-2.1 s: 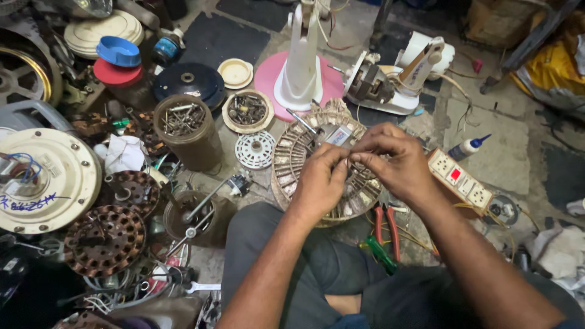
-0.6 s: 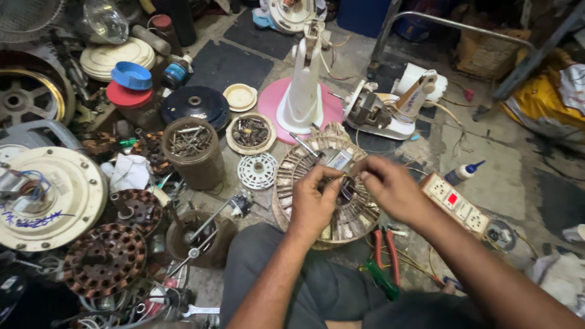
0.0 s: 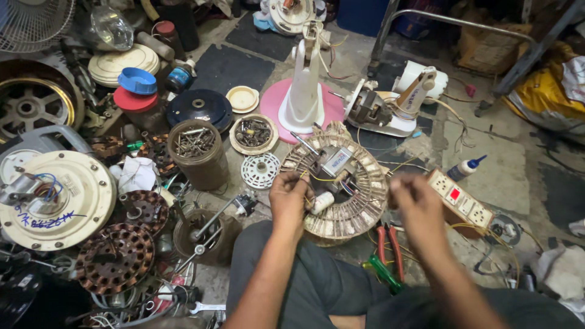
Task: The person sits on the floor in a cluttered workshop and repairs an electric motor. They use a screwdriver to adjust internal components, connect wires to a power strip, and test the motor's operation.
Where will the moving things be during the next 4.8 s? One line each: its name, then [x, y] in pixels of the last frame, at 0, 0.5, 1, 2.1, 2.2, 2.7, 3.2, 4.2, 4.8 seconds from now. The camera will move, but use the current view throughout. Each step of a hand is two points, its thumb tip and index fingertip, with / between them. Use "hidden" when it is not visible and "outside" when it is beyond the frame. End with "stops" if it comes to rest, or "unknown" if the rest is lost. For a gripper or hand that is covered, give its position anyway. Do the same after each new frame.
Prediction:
yellow test lead with black plug: [484, 238] [484, 238] [484, 238] [484, 238] [484, 238] [484, 238] [484, 238] [482, 238] [523, 264]
left hand: [306, 176]/[299, 174] [301, 200]/[300, 192] [332, 216]/[334, 207] [333, 225]/[337, 216] [332, 224]/[336, 217] [327, 222]/[332, 213] [368, 286]/[383, 270] [392, 292]/[402, 280] [478, 255]/[492, 244]
right hand: [393, 185]/[390, 184] [343, 204]/[342, 194] [349, 229]/[349, 224] [351, 218]/[347, 222] [351, 220]/[348, 221] [342, 228]/[338, 235] [419, 249]/[414, 238] [465, 215]/[460, 222] [545, 286]/[552, 261]

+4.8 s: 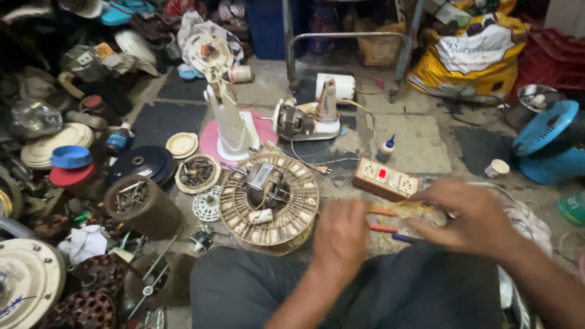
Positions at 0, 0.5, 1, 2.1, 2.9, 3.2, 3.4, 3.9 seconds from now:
yellow test lead with black plug: [402, 212] [370, 266] [321, 244] [307, 294] [350, 241] [372, 238] [387, 227] [370, 222]
left hand: [366, 216]/[370, 204] [373, 305]/[349, 280] [300, 237]/[307, 232] [249, 261]/[248, 251] [332, 233]/[337, 226] [347, 205]/[350, 203] [336, 205]/[338, 204] [332, 195]/[334, 194]
right hand: [424, 224]/[422, 202] [386, 250]/[365, 229] [309, 226]/[294, 231] [407, 180]/[404, 163] [382, 235]/[367, 215] [436, 213]/[437, 194] [451, 175]/[462, 181] [429, 215]/[421, 210]

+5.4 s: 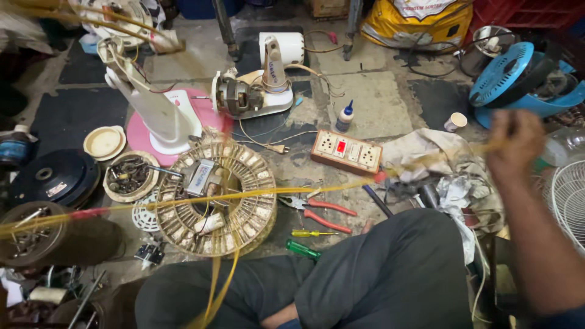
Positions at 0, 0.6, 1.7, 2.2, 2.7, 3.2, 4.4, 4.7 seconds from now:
yellow test lead with black plug: [256, 194] [304, 267] [296, 289] [280, 283] [285, 282] [284, 281] [279, 289] [278, 287]
left hand: [123, 237]/[132, 237] [155, 271]/[151, 271] [240, 273]/[241, 274] [203, 296]/[196, 285] [214, 294]/[207, 281] [210, 293]/[206, 284] [178, 305]/[172, 293] [177, 305]/[169, 293]
right hand: [501, 115]/[504, 131] [386, 154]/[383, 146] [272, 267]/[258, 262] [299, 216]/[296, 206] [284, 236]/[280, 227] [281, 236]/[277, 227] [293, 220]/[289, 204] [292, 223]/[285, 209]

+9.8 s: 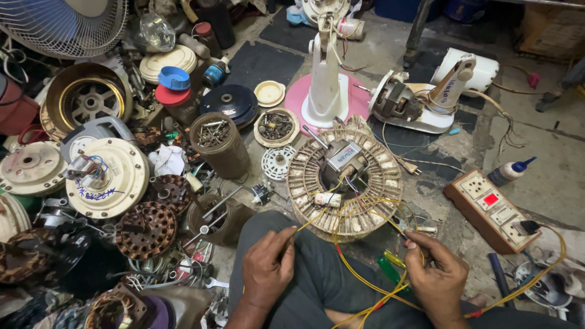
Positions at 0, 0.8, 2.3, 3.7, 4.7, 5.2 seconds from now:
left hand: [291, 242]/[293, 229] [291, 242]/[293, 229] [291, 243]/[293, 230] [288, 184]/[299, 173] [290, 184]/[300, 174] [285, 185]/[297, 176]
right hand: [413, 246]/[411, 234] [413, 245]/[412, 233] [413, 245]/[412, 233] [421, 216]/[418, 205] [427, 243]/[422, 232] [426, 242]/[421, 232]

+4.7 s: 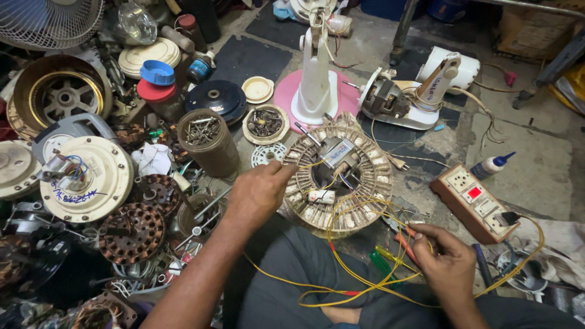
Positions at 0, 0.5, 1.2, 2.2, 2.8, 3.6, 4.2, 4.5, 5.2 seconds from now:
yellow test lead with black plug: [370, 283] [369, 283] [366, 283] [366, 283] [394, 270] [410, 253] [381, 260] [372, 274] [372, 274]
left hand: [283, 181]/[292, 171] [277, 183]/[289, 173] [260, 204]/[272, 191] [261, 221]/[275, 207] [407, 231]/[416, 236] [431, 242]/[431, 241] [436, 289]/[449, 271] [307, 189]/[311, 189] [334, 150]/[329, 129]
right hand: [418, 237]/[413, 227] [417, 237]/[412, 227] [416, 236]/[411, 226] [416, 236]/[412, 227] [412, 251]/[415, 244] [491, 223]/[500, 218] [533, 183]/[534, 182] [365, 188]/[372, 177] [354, 180]/[358, 181]

